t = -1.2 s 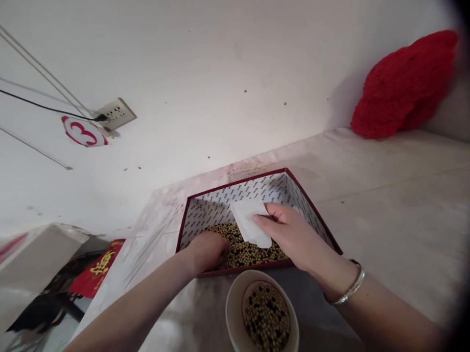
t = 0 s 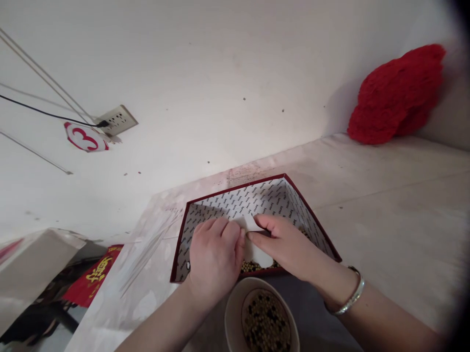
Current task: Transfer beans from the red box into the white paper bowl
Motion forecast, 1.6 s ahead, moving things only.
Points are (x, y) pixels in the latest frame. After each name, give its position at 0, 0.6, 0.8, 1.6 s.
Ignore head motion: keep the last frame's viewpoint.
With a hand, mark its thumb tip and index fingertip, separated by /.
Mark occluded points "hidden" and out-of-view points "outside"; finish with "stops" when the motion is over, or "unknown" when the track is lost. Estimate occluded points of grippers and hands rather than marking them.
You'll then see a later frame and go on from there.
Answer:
left hand: (239, 231)/(236, 241) (232, 240)/(230, 255) (256, 303)/(243, 306) (223, 264)/(222, 267)
right hand: (250, 235)/(254, 244) (250, 232)/(252, 240) (251, 227)/(253, 235) (251, 229)/(249, 234)

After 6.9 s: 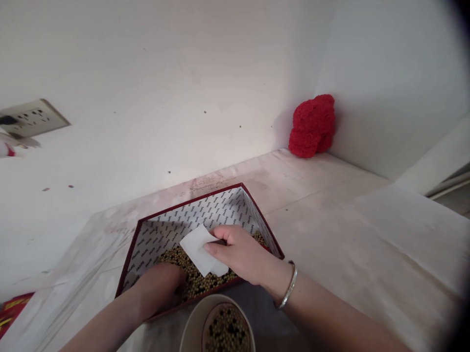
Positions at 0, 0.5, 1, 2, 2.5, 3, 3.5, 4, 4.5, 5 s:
white paper tissue: (203, 250) (203, 250) (206, 260) (200, 257) (200, 257) (202, 256) (209, 265) (207, 266) (201, 256) (201, 253)
left hand: (176, 296)/(178, 297) (180, 260)/(179, 265) (192, 260)/(193, 261) (181, 321)/(185, 316) (176, 294)/(177, 293) (175, 262)/(172, 269) (199, 260)/(203, 250) (194, 258)/(197, 252) (192, 283)/(197, 283) (177, 272)/(182, 272)
right hand: (207, 248)/(208, 256) (205, 249)/(204, 254) (204, 253)/(206, 261) (205, 250)/(202, 255) (205, 248)/(203, 255) (206, 249)/(205, 255) (205, 258)/(208, 263) (204, 259)/(211, 267) (206, 249)/(210, 260) (205, 248)/(206, 257)

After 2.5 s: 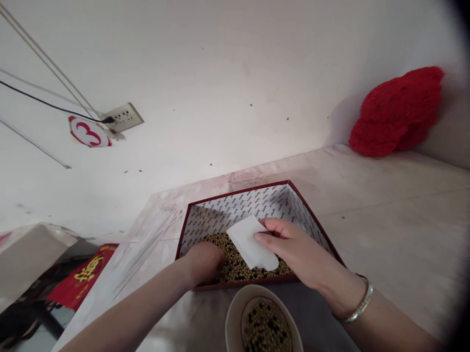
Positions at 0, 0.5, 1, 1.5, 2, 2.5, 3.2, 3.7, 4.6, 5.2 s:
white paper tissue: (250, 242) (250, 242) (259, 252) (257, 252) (251, 242) (251, 239) (251, 240) (255, 251) (250, 242) (250, 243)
left hand: (218, 270)/(219, 270) (222, 242)/(219, 248) (249, 245)/(255, 237) (244, 243)/(248, 238) (242, 264)/(248, 265) (223, 252)/(227, 253) (224, 249)/(223, 252) (245, 244)/(249, 243) (221, 252)/(225, 250) (216, 272)/(216, 272)
right hand: (255, 236)/(252, 241) (255, 236)/(253, 242) (255, 245)/(258, 250) (254, 245)/(261, 255) (256, 237)/(259, 248) (255, 235)/(255, 244) (256, 235)/(252, 242) (256, 243)/(254, 251) (255, 238)/(254, 245) (255, 239)/(253, 246)

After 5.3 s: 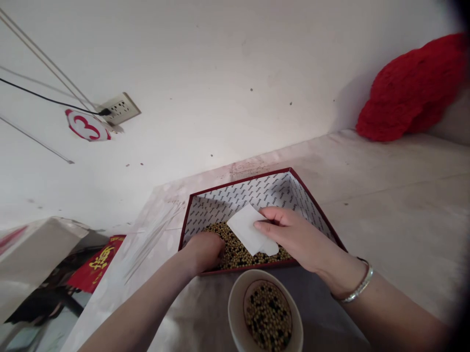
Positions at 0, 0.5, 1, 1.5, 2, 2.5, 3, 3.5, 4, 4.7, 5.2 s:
white paper tissue: (250, 230) (251, 229) (256, 239) (251, 236) (250, 231) (250, 231) (250, 231) (257, 239) (251, 233) stops
left hand: (217, 258)/(218, 258) (222, 237)/(223, 240) (244, 237)/(251, 232) (231, 240)/(235, 237) (227, 250)/(231, 250) (218, 259)/(218, 260) (222, 232)/(220, 240) (244, 235)/(243, 240) (240, 259)/(241, 267) (220, 252)/(222, 253) (219, 260)/(219, 259)

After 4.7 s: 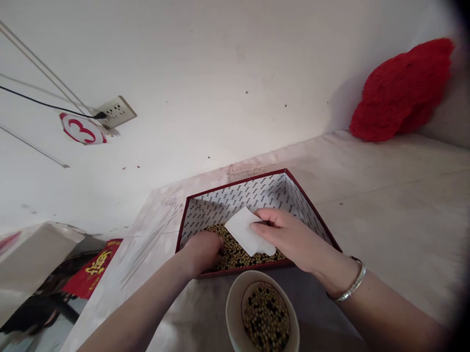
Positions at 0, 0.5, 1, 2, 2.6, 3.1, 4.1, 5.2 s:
white paper tissue: (248, 231) (249, 233) (249, 232) (250, 240) (248, 233) (249, 230) (253, 240) (248, 230)
left hand: (219, 254)/(220, 255) (218, 262)/(218, 261) (224, 234)/(223, 238) (234, 232)/(238, 225) (222, 252)/(226, 249) (216, 256)/(216, 256) (240, 234)/(242, 234) (219, 254)/(221, 253)
right hand: (252, 226)/(252, 234) (251, 227)/(251, 235) (252, 227)/(253, 235) (251, 235)/(259, 245) (252, 227)/(252, 235) (254, 225)/(254, 234) (254, 232)/(254, 241) (253, 225)/(256, 235)

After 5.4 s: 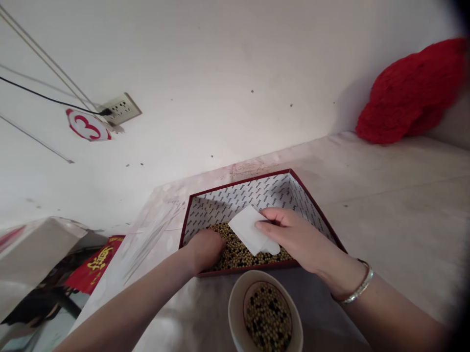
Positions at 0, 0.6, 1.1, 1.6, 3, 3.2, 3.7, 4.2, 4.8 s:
white paper tissue: (252, 230) (258, 240) (253, 235) (252, 231) (257, 239) (257, 239) (253, 236) (249, 237) (252, 231)
left hand: (219, 249)/(219, 253) (250, 237)/(253, 235) (237, 242)/(238, 245) (225, 239)/(225, 240) (245, 240)/(250, 238) (245, 236)/(249, 235) (244, 239)/(247, 242) (239, 237)/(239, 244) (254, 294)/(249, 298)
right hand: (257, 225)/(259, 235) (256, 233)/(255, 239) (256, 228)/(255, 236) (257, 226)/(257, 234) (256, 231)/(256, 241) (258, 231)/(256, 241) (258, 234)/(269, 243) (256, 235)/(264, 246) (256, 227)/(258, 237)

